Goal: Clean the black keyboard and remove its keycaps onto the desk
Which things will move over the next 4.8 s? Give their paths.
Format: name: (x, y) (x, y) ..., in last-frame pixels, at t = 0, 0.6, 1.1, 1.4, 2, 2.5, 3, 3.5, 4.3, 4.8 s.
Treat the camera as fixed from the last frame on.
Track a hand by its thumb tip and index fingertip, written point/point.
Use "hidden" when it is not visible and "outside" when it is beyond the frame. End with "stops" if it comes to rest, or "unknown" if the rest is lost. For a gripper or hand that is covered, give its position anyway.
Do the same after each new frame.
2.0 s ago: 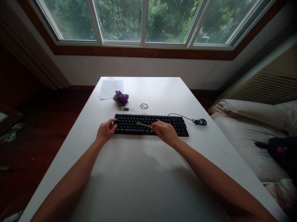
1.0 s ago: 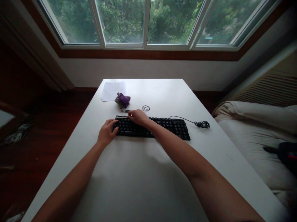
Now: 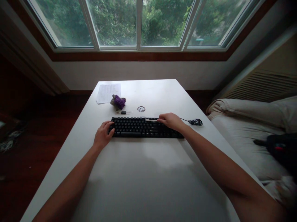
light-colored toothbrush: (155, 120) (178, 122) (178, 122) (179, 122) (180, 121) (184, 122) (182, 123) (177, 127) (191, 127) (188, 126)
right hand: (158, 120)/(161, 123) (183, 121)/(185, 125) (183, 122)/(185, 127) (183, 122)/(185, 127) (187, 120)/(187, 124) (191, 120)/(192, 125) (188, 121)/(189, 126) (181, 125)/(185, 128) (198, 123)/(199, 127) (193, 122)/(196, 127)

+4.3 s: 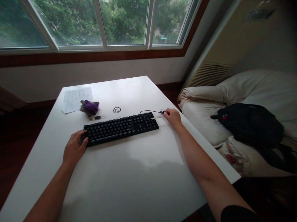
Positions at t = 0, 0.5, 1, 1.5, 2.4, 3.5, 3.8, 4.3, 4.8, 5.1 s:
light-colored toothbrush: (161, 117) (158, 117) (150, 121) (138, 124) (110, 131) (116, 130) (129, 123) (138, 120) (134, 121) (124, 114)
right hand: (166, 113)/(167, 116) (161, 112)/(164, 116) (152, 119)/(157, 122) (141, 121)/(143, 122) (113, 129)/(117, 129) (121, 126)/(123, 127) (134, 122)/(135, 122) (143, 120)/(144, 122) (139, 121)/(140, 123) (129, 114)/(131, 116)

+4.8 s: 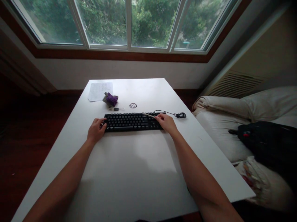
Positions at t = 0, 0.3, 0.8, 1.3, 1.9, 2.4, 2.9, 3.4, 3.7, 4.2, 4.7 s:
light-colored toothbrush: (152, 116) (143, 109) (126, 107) (115, 121) (126, 122) (141, 121) (150, 121) (166, 120) (162, 121) (171, 120) (176, 121)
right hand: (157, 117)/(157, 119) (148, 109)/(149, 112) (132, 108)/(130, 107) (123, 122)/(117, 120) (135, 123)/(129, 121) (149, 122)/(143, 120) (157, 121)/(152, 119) (171, 119)/(169, 120) (167, 118)/(169, 121) (176, 115)/(177, 118) (180, 116)/(180, 119)

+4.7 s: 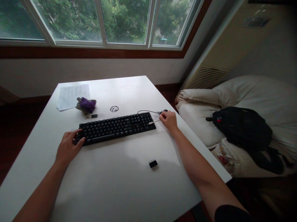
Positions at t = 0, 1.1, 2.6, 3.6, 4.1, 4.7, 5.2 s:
light-colored toothbrush: (158, 121) (152, 124) (120, 130) (94, 134) (84, 136) (84, 143) (112, 137)
left hand: (85, 137)/(82, 130) (82, 138)/(80, 131) (90, 144)/(84, 131) (91, 141)/(84, 128) (87, 142)/(80, 126) (83, 144)/(78, 127) (84, 143)/(80, 126)
right hand: (161, 115)/(161, 118) (155, 119)/(158, 122) (126, 129)/(122, 128) (101, 134)/(98, 133) (91, 135)/(89, 135) (90, 142)/(92, 143) (116, 138)/(119, 139)

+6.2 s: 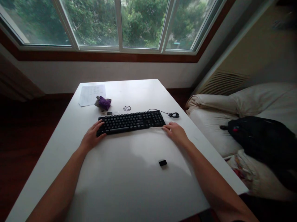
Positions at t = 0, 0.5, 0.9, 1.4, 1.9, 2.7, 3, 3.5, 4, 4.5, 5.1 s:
light-colored toothbrush: (161, 128) (171, 125) (172, 123) (160, 116) (144, 112) (107, 116) (112, 116) (159, 112) (167, 114) (167, 115) (174, 117)
right hand: (164, 128)/(163, 128) (174, 126)/(174, 126) (176, 125)/(175, 125) (164, 116)/(163, 118) (148, 110)/(150, 112) (111, 114)/(115, 114) (117, 115)/(121, 115) (163, 113)/(166, 114) (169, 117)/(171, 120) (169, 116)/(171, 119) (176, 118)/(175, 119)

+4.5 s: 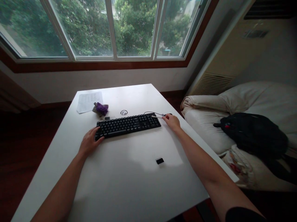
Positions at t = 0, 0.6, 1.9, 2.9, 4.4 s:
light-colored toothbrush: (160, 115) (166, 116) (152, 103) stops
purple cloth: (102, 109) (102, 109) (102, 109) (102, 108) (121, 126)
left hand: (103, 137)/(100, 127) (103, 136)/(100, 127) (102, 133)/(100, 125) (97, 115)/(97, 110) (119, 115)/(118, 116)
right hand: (162, 117)/(165, 119) (169, 117)/(168, 119) (156, 105)/(155, 104) (158, 117)/(157, 116) (123, 122)/(121, 121)

